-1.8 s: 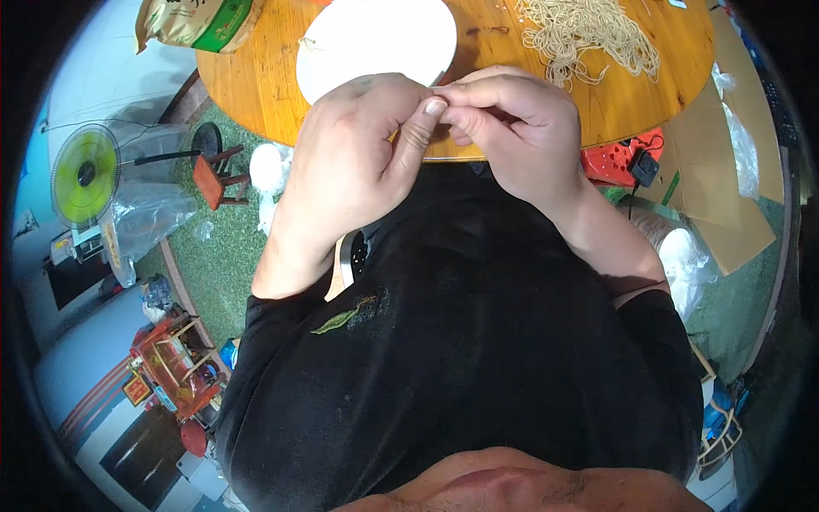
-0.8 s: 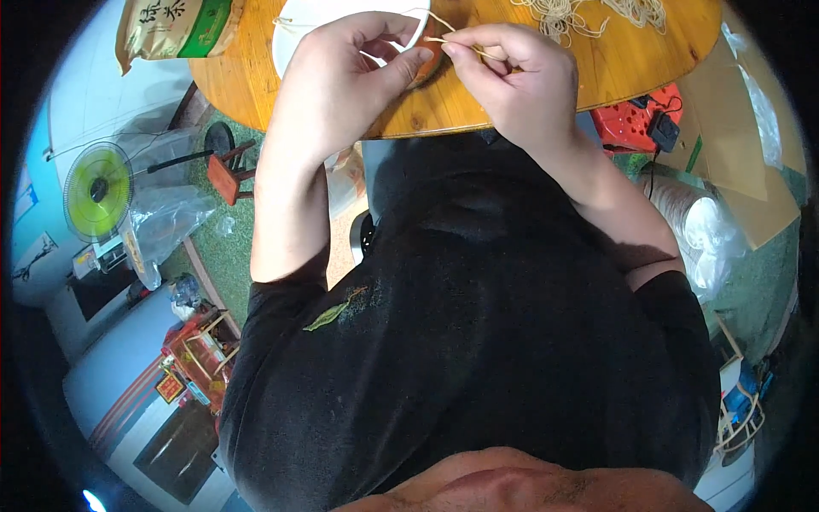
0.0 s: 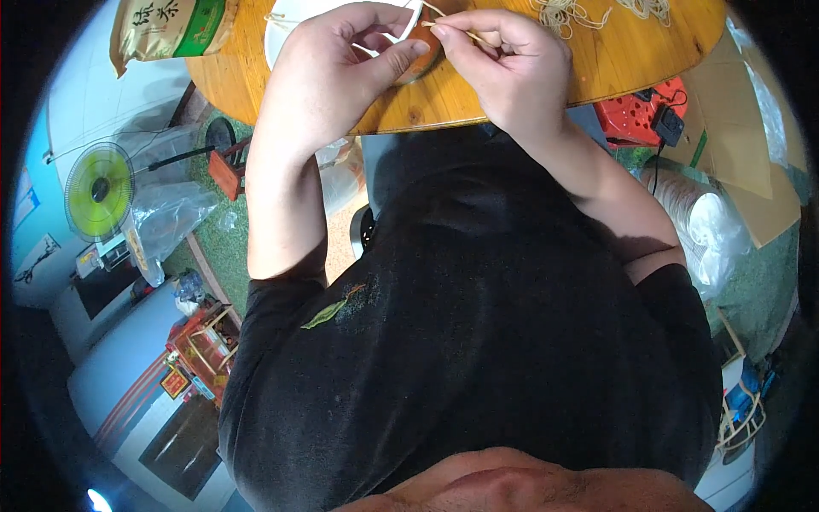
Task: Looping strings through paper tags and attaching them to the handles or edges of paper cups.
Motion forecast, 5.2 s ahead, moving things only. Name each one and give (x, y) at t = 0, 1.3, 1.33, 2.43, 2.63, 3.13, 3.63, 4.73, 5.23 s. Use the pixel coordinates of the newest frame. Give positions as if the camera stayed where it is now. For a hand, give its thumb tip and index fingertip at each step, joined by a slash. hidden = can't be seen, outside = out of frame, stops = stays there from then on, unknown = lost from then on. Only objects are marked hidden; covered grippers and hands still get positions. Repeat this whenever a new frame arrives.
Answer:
orange paper cup with white inside: (358, 18) (374, 35) (374, 34) (381, 36) (386, 33) (386, 39) (388, 43) (359, 31) (365, 32)
beige string: (454, 28) (453, 34) (454, 33) (428, 26) (430, 13) (424, 13) (420, 25) (442, 26) (444, 28)
left hand: (414, 51)/(415, 27) (411, 40)/(419, 44) (409, 38)/(416, 42) (392, 22)/(398, 25) (381, 17)/(390, 18) (400, 22)/(406, 17) (412, 20)/(412, 20) (430, 50)/(422, 28) (430, 50)/(424, 36)
right hand: (443, 38)/(443, 27) (436, 47)/(435, 36) (434, 45)/(434, 33) (450, 40)/(455, 19) (453, 29)/(467, 17) (456, 13)/(487, 7) (435, 29)/(453, 27) (461, 27)/(496, 24) (467, 23)/(482, 9)

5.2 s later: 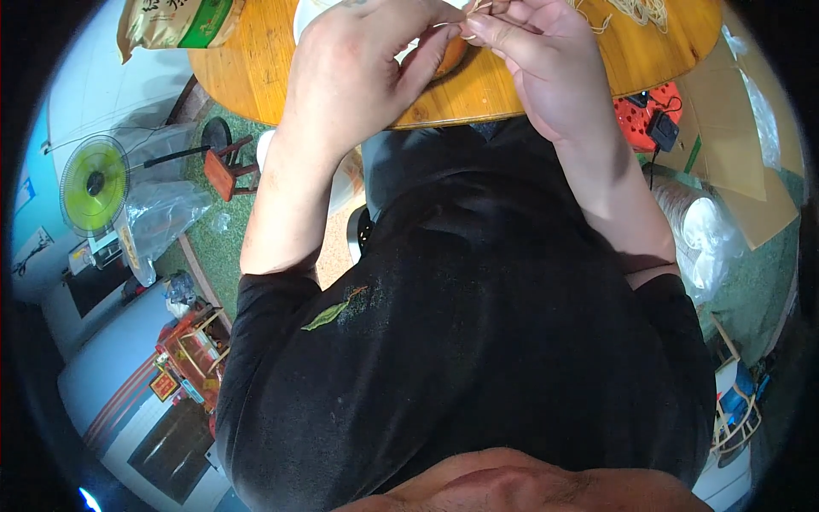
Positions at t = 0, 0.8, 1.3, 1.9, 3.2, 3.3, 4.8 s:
orange paper cup with white inside: (381, 23) (383, 29) (398, 33) (404, 37) (403, 33) (406, 32) (425, 41)
beige string: (458, 24) (475, 28) (475, 36) (481, 27) (485, 47) (488, 44) (470, 31)
left hand: (444, 45)/(439, 30) (496, 56)/(481, 38) (459, 43)/(452, 41) (461, 43)/(458, 41) (467, 52)/(461, 47) (463, 52)/(464, 54) (440, 2)/outside
right hand: (479, 21)/(495, 8) (496, 26)/outside (505, 40)/(523, 13) (502, 34)/(547, 28) (512, 41)/(544, 35) (516, 41)/(536, 37) (500, 25)/(497, 9)

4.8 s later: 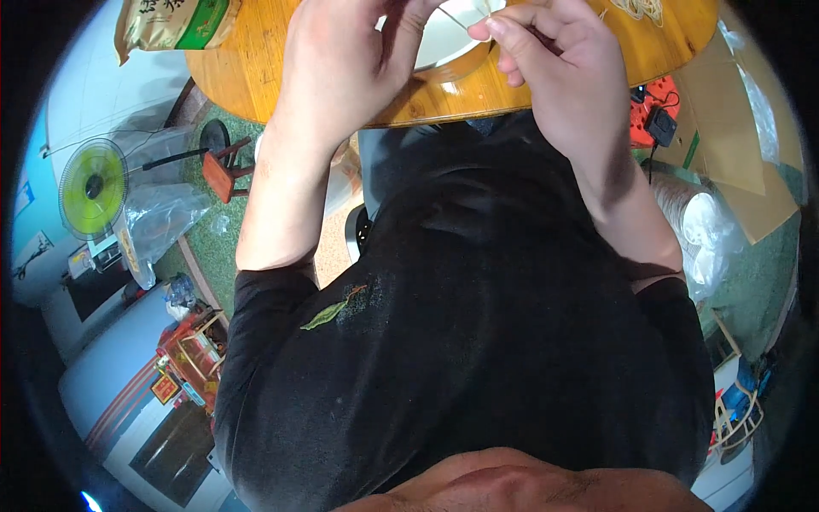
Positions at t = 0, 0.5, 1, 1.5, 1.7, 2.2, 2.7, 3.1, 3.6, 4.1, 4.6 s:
orange paper cup with white inside: (422, 32) (408, 53) (416, 62) (411, 72) (407, 71) (406, 62) (402, 54) (403, 62) (413, 81) (409, 90) (398, 68)
beige string: (467, 23) (477, 19) (475, 30) (470, 39) (481, 42) (492, 48) (498, 40) (491, 46) (485, 34) (518, 51) (506, 63)
left hand: outside (526, 9)/outside outside (470, 32)/(469, 7) (497, 52)/(486, 38) (495, 40)/(479, 51) (490, 43)/(476, 51) (486, 51)/(490, 48) (505, 22)/(507, 12) (529, 52)/(520, 37) (499, 66)/(486, 54)
right hand: (497, 17)/(494, 2) (494, 32)/(494, 37) (499, 42)/(489, 40) (503, 35)/(490, 31) (503, 29)/(492, 27) (546, 62)/(528, 40) (528, 34)/(512, 27) (532, 17)/(514, 24) (505, 36)/(498, 35) (504, 67)/(500, 65) (530, 56)/(524, 46)

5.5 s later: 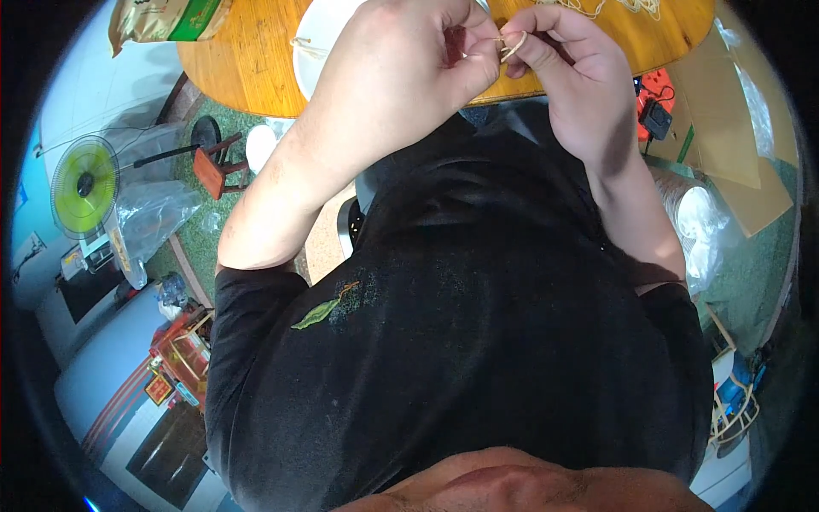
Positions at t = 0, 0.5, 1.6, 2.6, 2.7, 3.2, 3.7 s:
orange paper cup with white inside: (377, 38) (380, 40) (395, 40) (391, 21) outside outside hidden
beige string: (511, 47) (508, 58) (499, 48) (493, 51) (477, 41) (352, 6) hidden
left hand: (486, 52)/(469, 47) (485, 51)/(478, 48) (514, 52)/(521, 43) (492, 110)/(481, 29) (478, 87)/(459, 23) outside unknown
right hand: (520, 37)/(516, 33) (548, 70)/(553, 67) (503, 55)/(519, 50) (520, 59)/(527, 40) (509, 68)/(531, 17) outside unknown

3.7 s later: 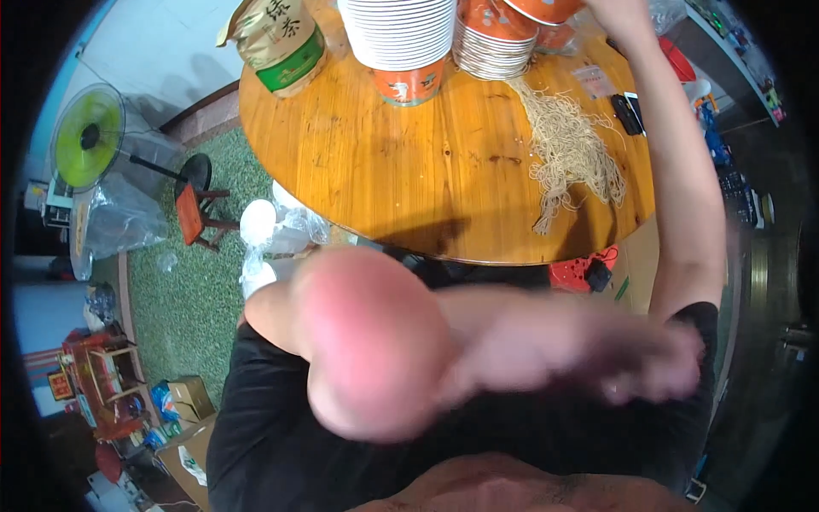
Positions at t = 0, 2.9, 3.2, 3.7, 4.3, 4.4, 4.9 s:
orange paper cup with white inside: hidden (449, 172) (474, 191) (485, 184) (474, 196) (467, 195) (469, 173)
left hand: (341, 304)/(662, 329) (396, 222)/(375, 189) (405, 227)/(396, 212) (422, 238)/(395, 191) (395, 234)/(392, 237) (391, 227)/(388, 220) (439, 179)/(437, 148)
right hand: outside (495, 230)/(491, 231) (480, 254)/(584, 144) (476, 233)/(549, 159) (561, 229)/(506, 131) (522, 241)/(494, 136) (447, 232)/(498, 131)

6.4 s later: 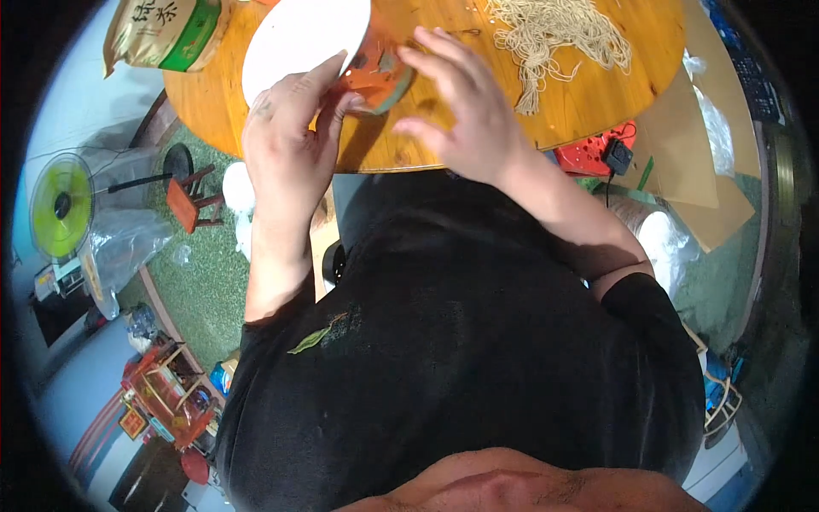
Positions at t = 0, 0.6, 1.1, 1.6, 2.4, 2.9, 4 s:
orange paper cup with white inside: (326, 51) (323, 49) (317, 68) (317, 68) (317, 68) (317, 68) (324, 74)
beige string: hidden hidden (501, 70) (496, 80) (443, 124) (422, 131) (386, 87)
left hand: (351, 97)/(343, 59) (358, 101)/(353, 60) (442, 146)/(434, 115) (463, 133)/(478, 106) (422, 133)/(427, 120) (409, 122)/(419, 130) (379, 106)/(372, 79)
right hand: (409, 119)/(415, 55) (526, 45)/(520, 35) (519, 57)/(517, 49) (483, 112)/(482, 104) (470, 128)/(474, 118) (417, 142)/(415, 124) (395, 90)/(401, 87)

